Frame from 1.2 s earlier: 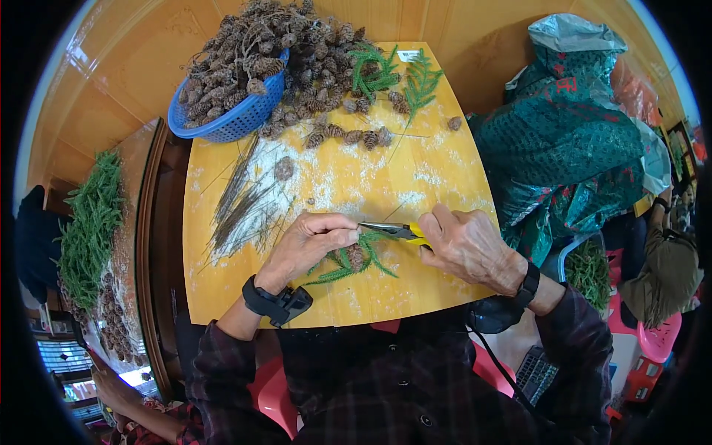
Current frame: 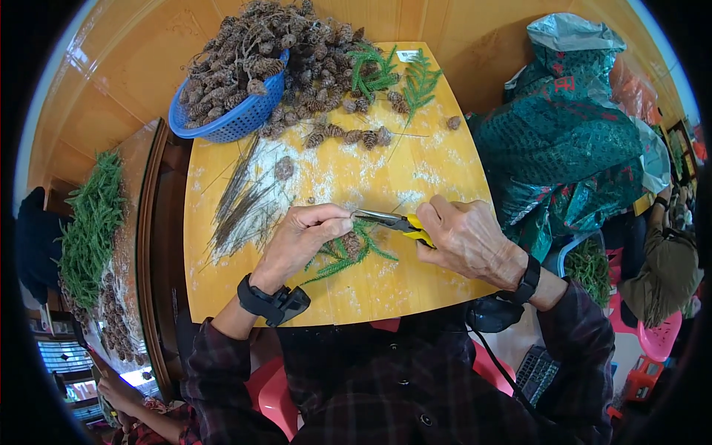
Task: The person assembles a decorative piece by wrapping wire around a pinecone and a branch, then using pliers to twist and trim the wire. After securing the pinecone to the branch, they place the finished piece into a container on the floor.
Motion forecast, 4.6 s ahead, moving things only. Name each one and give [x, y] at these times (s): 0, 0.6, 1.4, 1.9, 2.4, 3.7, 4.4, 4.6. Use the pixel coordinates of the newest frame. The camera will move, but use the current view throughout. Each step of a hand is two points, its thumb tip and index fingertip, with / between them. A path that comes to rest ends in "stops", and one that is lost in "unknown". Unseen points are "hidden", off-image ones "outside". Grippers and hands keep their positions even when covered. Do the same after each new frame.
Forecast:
yellow-handled pliers: [405, 225] [405, 226] [403, 226] [405, 244] [408, 241] [418, 217] [423, 212] [438, 218]
green sprig with pinecone: [352, 244] [352, 238] [352, 242] [354, 235] [353, 230] [359, 224] [365, 230] [394, 241]
left hand: [345, 226]/[350, 224] [347, 232]/[352, 227] [348, 227]/[352, 223] [351, 238]/[359, 226] [354, 233]/[359, 222] [353, 225]/[360, 221] [351, 236]/[355, 226] [365, 249]/[369, 235]
right hand: [423, 242]/[432, 218] [424, 240]/[431, 219] [419, 242]/[428, 222] [419, 267]/[416, 248] [418, 270]/[420, 253] [422, 238]/[425, 225] [415, 226]/[427, 198] [397, 256]/[404, 216]

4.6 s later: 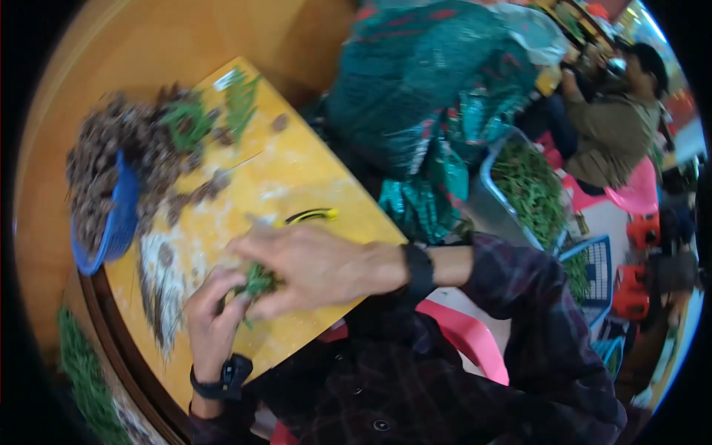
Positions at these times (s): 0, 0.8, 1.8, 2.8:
green sprig with pinecone: [258, 283] [444, 164] hidden hidden
small green sprig: hidden [505, 227] [505, 227] [481, 193]
left hand: [242, 300]/[240, 286] [229, 247]/[236, 248] [237, 241]/[242, 245] [238, 248]/[244, 246]
right hand: [260, 299]/[248, 258] [452, 165]/[444, 164] [474, 173]/[462, 179] [465, 203]/[474, 191]

